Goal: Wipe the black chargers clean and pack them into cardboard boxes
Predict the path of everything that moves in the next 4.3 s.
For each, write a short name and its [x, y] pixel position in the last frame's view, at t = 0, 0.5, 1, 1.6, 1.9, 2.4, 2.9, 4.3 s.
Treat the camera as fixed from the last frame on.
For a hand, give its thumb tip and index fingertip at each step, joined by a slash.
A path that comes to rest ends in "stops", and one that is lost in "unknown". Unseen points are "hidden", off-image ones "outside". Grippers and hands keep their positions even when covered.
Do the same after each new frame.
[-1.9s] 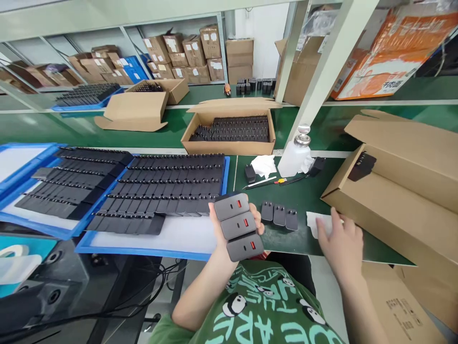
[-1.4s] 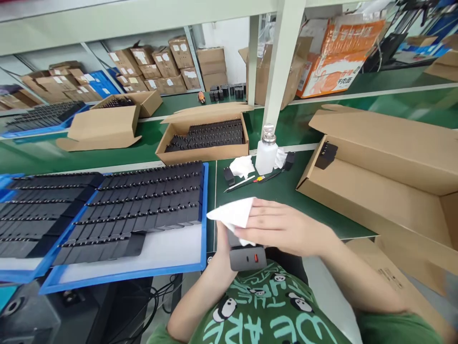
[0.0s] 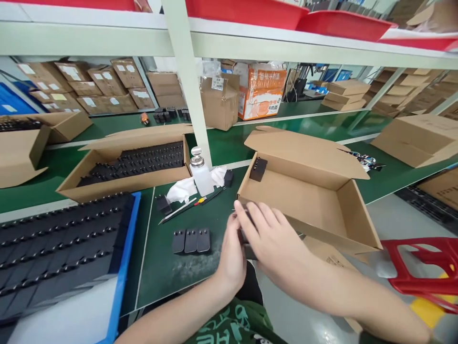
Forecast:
white wiping cloth: hidden [252, 219] [252, 219] [240, 221] [207, 254] [208, 256] [210, 251] [161, 304]
bunch of black chargers: [244, 236] [274, 172] [271, 173] [266, 173] stops
bunch of black chargers: [191, 241] [191, 241] [191, 241] [201, 242] [204, 241] [204, 242] [204, 241] [166, 278]
left hand: [240, 215]/[245, 210] [168, 250]/[158, 220] [194, 265]/[191, 216] [206, 259]/[207, 227] [204, 254]/[206, 230] [205, 252]/[205, 231] [206, 253]/[205, 231] [166, 326]/[173, 287]
right hand: [253, 242]/[233, 204] [271, 177]/[280, 159] unknown

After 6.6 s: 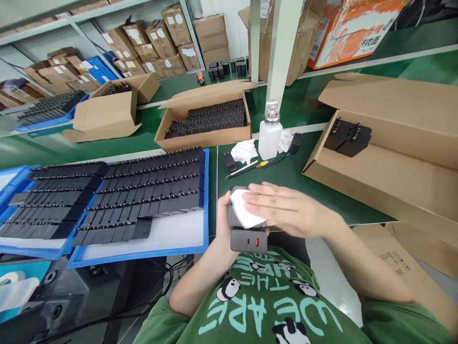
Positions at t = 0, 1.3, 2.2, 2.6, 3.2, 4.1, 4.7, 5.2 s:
white wiping cloth: [245, 208] [301, 183] stops
bunch of black chargers: [247, 225] [270, 195] [328, 153] stops
right hand: [273, 220]/[253, 208] [270, 214]/[264, 175] [325, 155]/[328, 151] [357, 147]/[359, 147] [347, 141]/[346, 144] [352, 147]/[350, 142] [344, 149]/[343, 141] [342, 149]/[341, 140]

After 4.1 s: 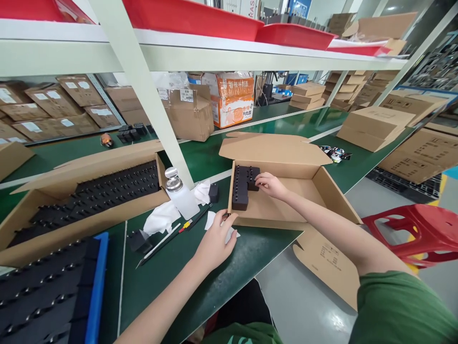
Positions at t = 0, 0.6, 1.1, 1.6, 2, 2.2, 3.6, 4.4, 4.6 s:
left hand: [233, 230]/[237, 217] [233, 230]/[237, 217] [238, 220]/[239, 210] [248, 204]/[247, 186] [248, 205]/[245, 186] unknown
right hand: [254, 186]/[253, 182] [250, 188]/[248, 182] [249, 189]/[246, 182] [252, 191]/[250, 186] [254, 191]/[250, 191] [253, 191]/[246, 189] [243, 182]/[245, 180] [243, 182]/[245, 181] unknown

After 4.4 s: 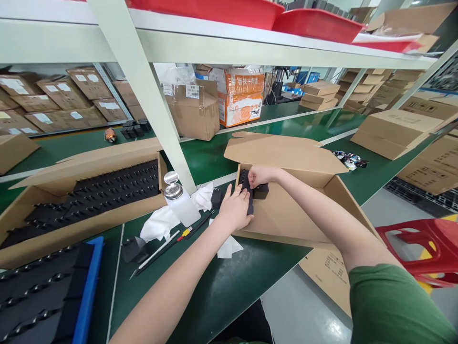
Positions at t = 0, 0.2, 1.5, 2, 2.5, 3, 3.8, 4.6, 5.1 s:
bunch of black chargers: [248, 202] [248, 202] [247, 201] [247, 183] [244, 195] [242, 207] stops
bunch of black chargers: hidden hidden hidden hidden outside outside outside [179, 315] [179, 311]
left hand: [253, 215]/[250, 193] [253, 215]/[250, 193] [253, 215]/[250, 194] [258, 221]/[256, 205] outside outside outside outside outside

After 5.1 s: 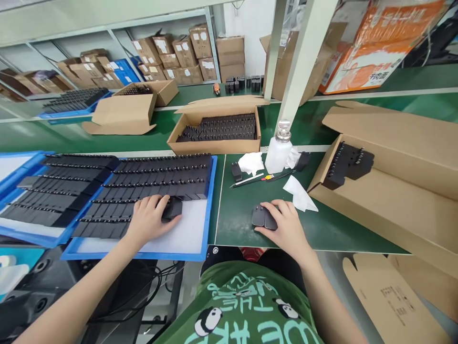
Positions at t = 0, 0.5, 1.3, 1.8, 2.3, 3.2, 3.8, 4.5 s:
white wiping cloth: [300, 195] [300, 195] [300, 192] [285, 142] [299, 132] [297, 151] [294, 152] [311, 147]
bunch of black chargers: [263, 218] [264, 218] [274, 219] stops
bunch of black chargers: [168, 207] [179, 204] [243, 217] [235, 215] stops
white dispenser bottle: [279, 151] [279, 151] [279, 151] [277, 150] [288, 144] [269, 134] [270, 128] [277, 151]
left hand: [179, 214]/[170, 199] [198, 210]/[183, 193] [257, 208]/[249, 182] [283, 155]/[279, 148] [291, 153]/[286, 145] [299, 141]/[293, 133] [302, 135]/[296, 127] [281, 154]/[273, 138]
right hand: [258, 227]/[262, 206] [256, 228]/[260, 205] [314, 175]/[313, 180] [284, 141]/[282, 130] [300, 137]/[298, 122] [311, 130]/[303, 136] [306, 125]/[300, 135] [318, 138]/[314, 138]

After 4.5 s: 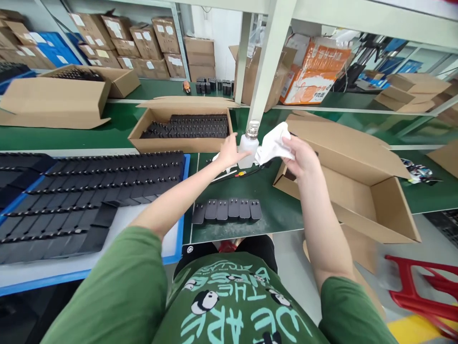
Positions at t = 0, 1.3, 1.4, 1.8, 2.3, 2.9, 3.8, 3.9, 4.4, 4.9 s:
white wiping cloth: [274, 145] [247, 220] [244, 220] [252, 220] [220, 218] [285, 226] [249, 223] [249, 231] [248, 248] [280, 212]
single black charger: hidden hidden hidden hidden hidden hidden [244, 204] [245, 209] [245, 226] [247, 241]
left hand: [251, 151]/[243, 137] [229, 214]/[248, 200] [229, 214]/[247, 199] [210, 231]/[228, 190] [206, 221]/[217, 203] [233, 228]/[245, 195] [244, 232]/[253, 205] [242, 237]/[253, 210] [242, 265]/[255, 226] [243, 265]/[251, 235]
right hand: [278, 137]/[275, 137] [235, 232]/[228, 218] [237, 233]/[226, 221] [265, 229]/[262, 211] [213, 228]/[207, 215] [285, 229]/[287, 219] [260, 235]/[247, 224] [263, 243]/[250, 235] [261, 249]/[247, 248] [283, 228]/[273, 213]

